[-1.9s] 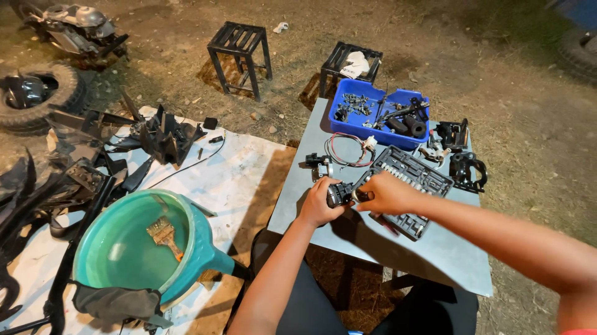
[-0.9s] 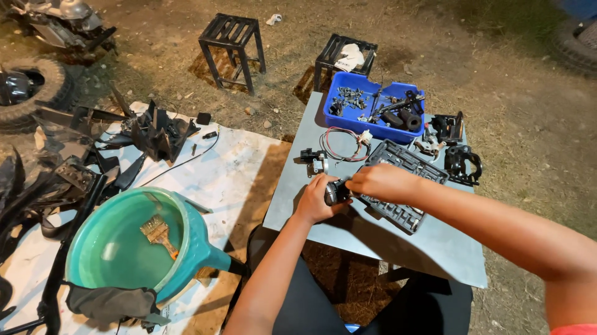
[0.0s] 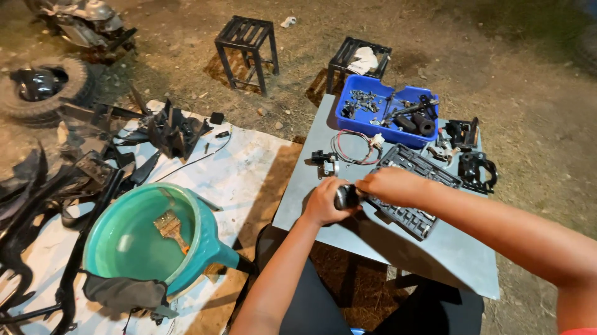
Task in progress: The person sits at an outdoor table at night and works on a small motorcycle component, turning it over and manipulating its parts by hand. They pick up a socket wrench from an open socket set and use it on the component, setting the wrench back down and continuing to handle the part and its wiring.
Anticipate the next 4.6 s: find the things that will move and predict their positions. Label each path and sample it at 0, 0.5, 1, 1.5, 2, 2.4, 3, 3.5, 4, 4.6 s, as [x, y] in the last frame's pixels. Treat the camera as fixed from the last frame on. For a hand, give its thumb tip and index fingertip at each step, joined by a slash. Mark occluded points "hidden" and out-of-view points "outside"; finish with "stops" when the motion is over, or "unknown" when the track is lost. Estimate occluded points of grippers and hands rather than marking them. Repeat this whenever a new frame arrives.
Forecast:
ratchet socket wrench with red and black handle: [366, 191] [361, 191] [380, 180] [379, 183] [378, 185] [378, 187] [371, 189] [375, 193] [384, 212] [360, 182]
left hand: [359, 209]/[347, 184] [348, 197]/[336, 178] [352, 195]/[337, 176] [355, 199]/[342, 177] [355, 199]/[341, 177] [354, 200]/[342, 178] [355, 200]/[343, 179] [356, 200]/[343, 179] [352, 201]/[350, 181] [353, 193]/[351, 183]
right hand: [372, 196]/[363, 190] [355, 203]/[354, 191] [366, 185]/[365, 178] [367, 189]/[366, 175] [365, 194]/[364, 179] [364, 193]/[365, 179] [373, 195]/[362, 185] [368, 202]/[369, 191] [362, 204]/[372, 200] [363, 186]/[354, 181]

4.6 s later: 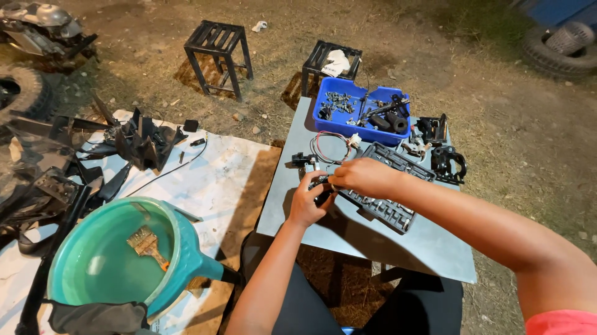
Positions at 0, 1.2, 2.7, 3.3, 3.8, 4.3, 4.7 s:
ratchet socket wrench with red and black handle: [340, 183] [342, 184] [354, 201] [357, 200] [338, 184] [354, 200] [337, 186]
right hand: [344, 188]/[335, 183] [335, 195]/[341, 187] [333, 193]/[347, 193] [336, 196]/[344, 190] [343, 191]/[338, 183] [335, 197]/[348, 192] [341, 185]/[338, 182]

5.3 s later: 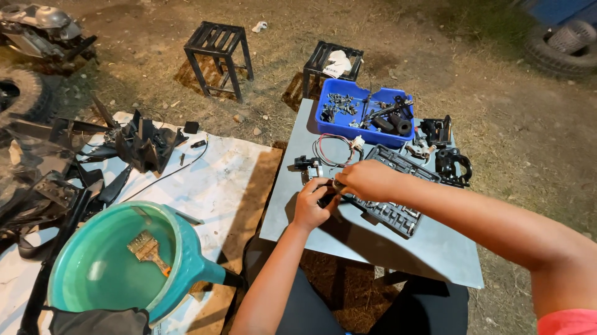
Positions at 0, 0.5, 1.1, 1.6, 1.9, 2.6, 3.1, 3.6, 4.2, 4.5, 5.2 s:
ratchet socket wrench with red and black handle: [342, 185] [360, 209] [342, 188] [350, 191] [343, 185] [345, 183] [359, 211] [354, 205] [342, 188] [358, 207] [359, 205]
right hand: [342, 196]/[346, 185] [339, 200]/[355, 195] [349, 190]/[348, 188] [341, 199]/[348, 195] [350, 190]/[343, 186] [349, 192]/[345, 184] [339, 203]/[350, 198] [336, 201]/[341, 192] [345, 198]/[341, 189] [337, 201]/[346, 198] [338, 199]/[348, 196]

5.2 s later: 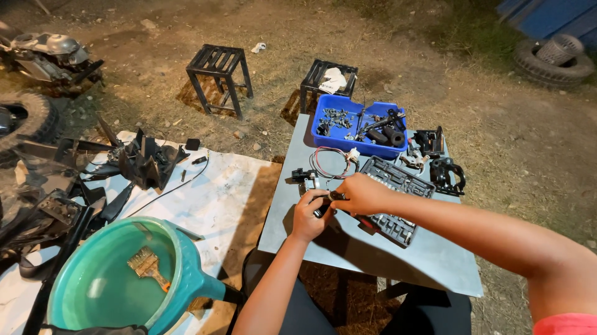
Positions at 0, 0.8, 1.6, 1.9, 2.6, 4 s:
ratchet socket wrench with red and black handle: [355, 214] [354, 214] [357, 208] [352, 211] [346, 183] [337, 207]
right hand: [335, 209]/[345, 205] [334, 210]/[344, 204] [339, 209]/[345, 201] [336, 210]/[347, 202] [344, 196]/[341, 187] [330, 208]/[322, 198]

